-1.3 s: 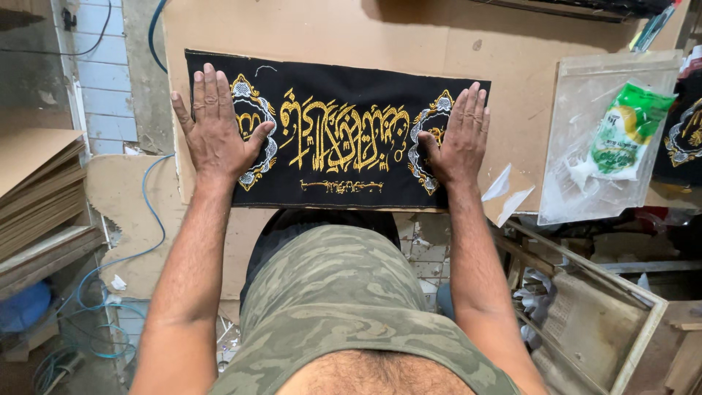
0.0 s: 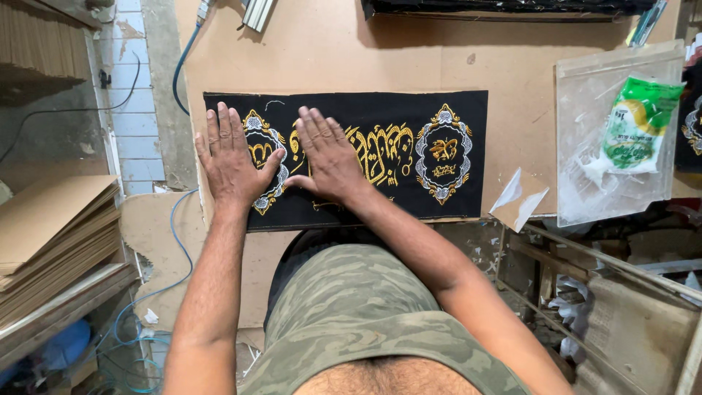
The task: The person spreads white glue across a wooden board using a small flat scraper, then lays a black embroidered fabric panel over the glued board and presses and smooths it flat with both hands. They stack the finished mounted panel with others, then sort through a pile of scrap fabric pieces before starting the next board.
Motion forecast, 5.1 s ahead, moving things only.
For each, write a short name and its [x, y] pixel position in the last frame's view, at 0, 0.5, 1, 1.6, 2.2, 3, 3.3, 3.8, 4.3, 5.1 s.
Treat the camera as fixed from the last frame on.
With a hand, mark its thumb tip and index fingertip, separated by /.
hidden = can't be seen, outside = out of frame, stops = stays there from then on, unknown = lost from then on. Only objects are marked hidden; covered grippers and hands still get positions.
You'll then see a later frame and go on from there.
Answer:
right hand: [286, 184]/[303, 119] [408, 139]/[467, 104] [447, 165]/[506, 142] [492, 156]/[471, 171] [482, 158]/[477, 176] [432, 137]/[488, 91] [430, 135]/[482, 93] [432, 133]/[479, 92] [430, 133]/[477, 96] [426, 129]/[473, 93]

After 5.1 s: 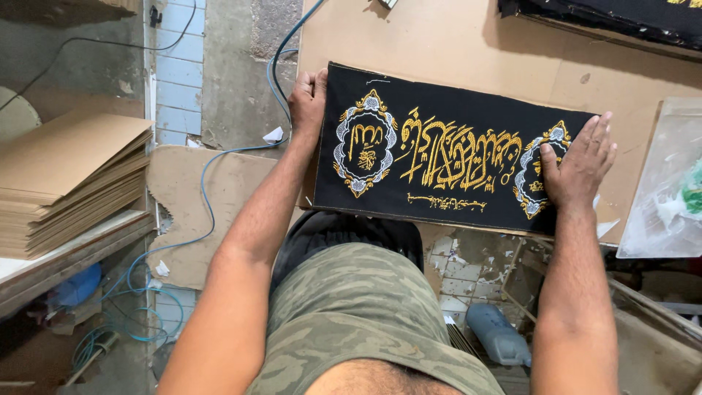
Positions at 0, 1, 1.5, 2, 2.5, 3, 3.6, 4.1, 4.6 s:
left hand: [329, 57]/[324, 77] [322, 190]/[314, 200] [319, 196]/[316, 201] [318, 195]/[317, 195] [317, 196]/[314, 196] [347, 197]/[349, 165] [369, 170]/[358, 128] [382, 127]/[360, 71] [379, 129]/[357, 70]
right hand: [543, 142]/[598, 115] [343, 126]/[341, 75] [348, 119]/[335, 81] [316, 246]/[313, 177] [328, 178]/[345, 120] [359, 183]/[398, 138] [438, 150]/[497, 113] [550, 125]/[616, 108] [545, 169]/[606, 164]

